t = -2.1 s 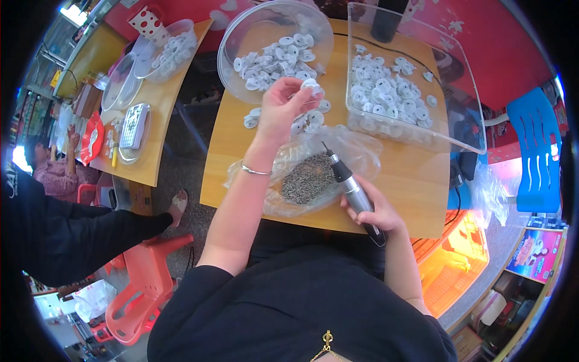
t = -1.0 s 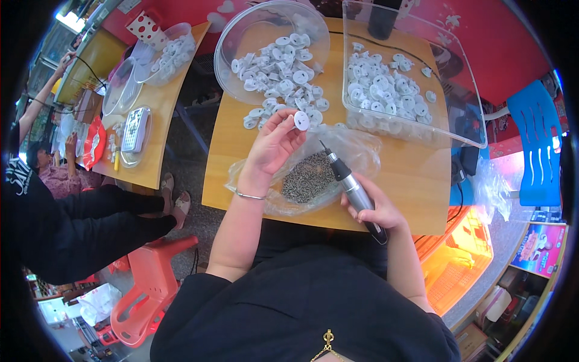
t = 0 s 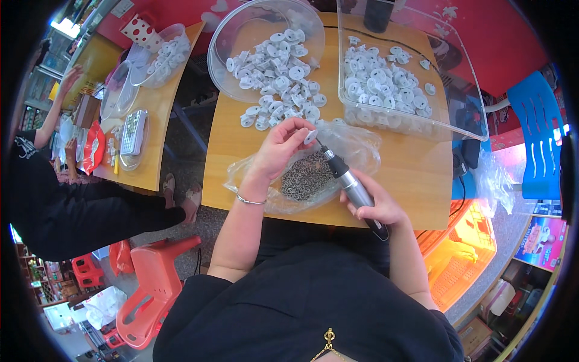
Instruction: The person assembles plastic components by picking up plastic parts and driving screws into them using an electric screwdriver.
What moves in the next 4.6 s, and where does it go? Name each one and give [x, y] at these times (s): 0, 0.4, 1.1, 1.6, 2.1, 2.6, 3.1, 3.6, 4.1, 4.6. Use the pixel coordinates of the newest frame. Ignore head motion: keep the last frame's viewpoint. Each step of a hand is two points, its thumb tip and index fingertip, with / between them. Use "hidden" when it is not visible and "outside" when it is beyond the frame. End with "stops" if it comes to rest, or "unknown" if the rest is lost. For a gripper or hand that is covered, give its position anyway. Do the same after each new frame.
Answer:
left hand: [308, 129]/[314, 127] [309, 130]/[315, 127] [312, 132]/[319, 129] [313, 133]/[319, 130] [313, 133]/[319, 131] [312, 120]/[315, 115] [315, 107]/[308, 106] [310, 170]/[309, 165] [309, 171]/[308, 167] [311, 149]/[313, 149]

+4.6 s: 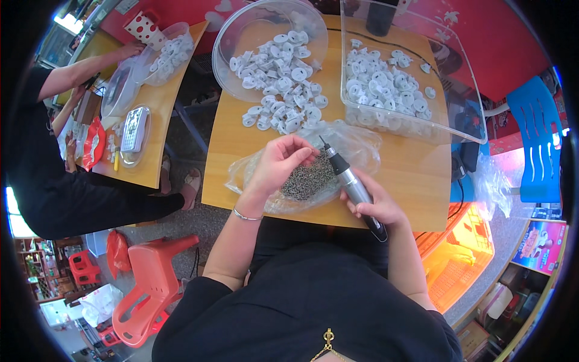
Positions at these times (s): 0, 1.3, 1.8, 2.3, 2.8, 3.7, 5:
white round plastic part: hidden hidden [305, 115] [308, 109] [312, 130] [315, 132] [316, 133]
left hand: [312, 149]/[315, 149] [315, 135]/[317, 135] [311, 119]/[308, 111] [310, 112]/[304, 109] [305, 121]/[309, 117] [311, 125]/[314, 120] [317, 128]/[318, 124]

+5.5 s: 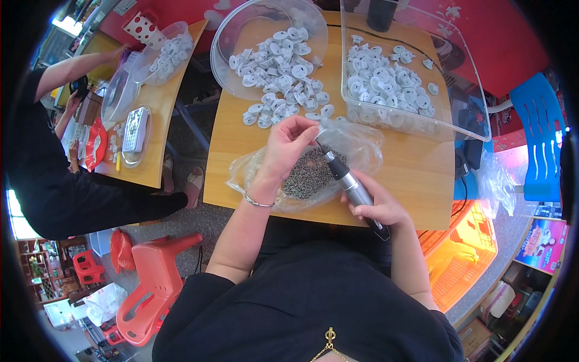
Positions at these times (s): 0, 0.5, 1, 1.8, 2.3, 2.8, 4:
left hand: [319, 128]/[319, 123] [315, 128]/[316, 125] [340, 61]/[341, 52] [306, 168]/[304, 164] [284, 127]/[290, 121] [276, 114]/[284, 104] [309, 131]/[308, 122]

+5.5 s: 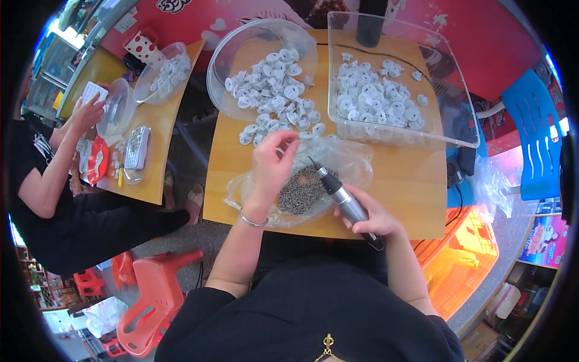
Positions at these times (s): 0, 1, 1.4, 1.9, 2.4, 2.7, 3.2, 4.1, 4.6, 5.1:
white round plastic part: hidden [334, 139] [315, 130] [300, 147] [302, 150] [303, 151] [301, 152] [295, 146] [275, 156] [266, 150]
left hand: [302, 143]/[299, 133] [338, 145]/[331, 135] [318, 133]/[314, 125] [293, 143]/[300, 136] [295, 146]/[301, 139] [296, 147]/[303, 140] [291, 146]/[299, 141] [286, 140]/[293, 138] [279, 150]/[277, 144] [320, 128]/[316, 122]
right hand: [354, 230]/[339, 183] [372, 230]/[345, 179] [378, 232]/[345, 178] [361, 235]/[340, 183] [352, 230]/[338, 185] stops

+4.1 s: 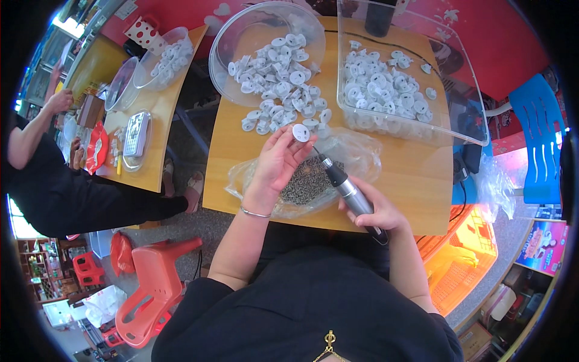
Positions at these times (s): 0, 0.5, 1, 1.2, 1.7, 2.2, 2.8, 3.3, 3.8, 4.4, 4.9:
white round plastic part: [300, 133] [279, 143] [270, 137] stops
white round plastic part: hidden hidden [326, 117] [311, 111] [307, 139] [310, 143] [311, 143] [312, 141] [312, 141] [298, 149] [298, 160]
left hand: [291, 128]/[298, 125] [283, 137]/[281, 132] [326, 116]/[322, 110] [313, 111]/[307, 108] [299, 134]/[301, 133] [302, 136]/[309, 132] [304, 140]/[310, 133] [308, 145]/[312, 135] [308, 141]/[312, 134] [290, 145]/[297, 139] [292, 157]/[296, 151]

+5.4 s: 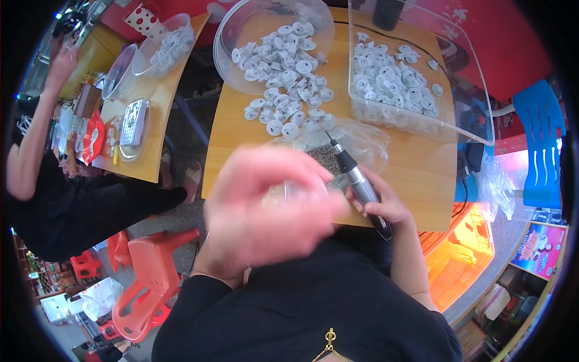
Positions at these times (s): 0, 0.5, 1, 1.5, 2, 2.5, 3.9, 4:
white round plastic part: [299, 192] [332, 295] [264, 123] [257, 140] stops
white round plastic part: [290, 130] [290, 130] [290, 130] [290, 130] [291, 128] [310, 125] [320, 131] [320, 131]
left hand: [314, 202]/[315, 179] [350, 275]/[347, 323] [279, 129]/[253, 92] [269, 139]/[266, 117] [291, 132]/[286, 126] [301, 124]/[301, 122] [315, 129]/[317, 121] [315, 129]/[318, 121]

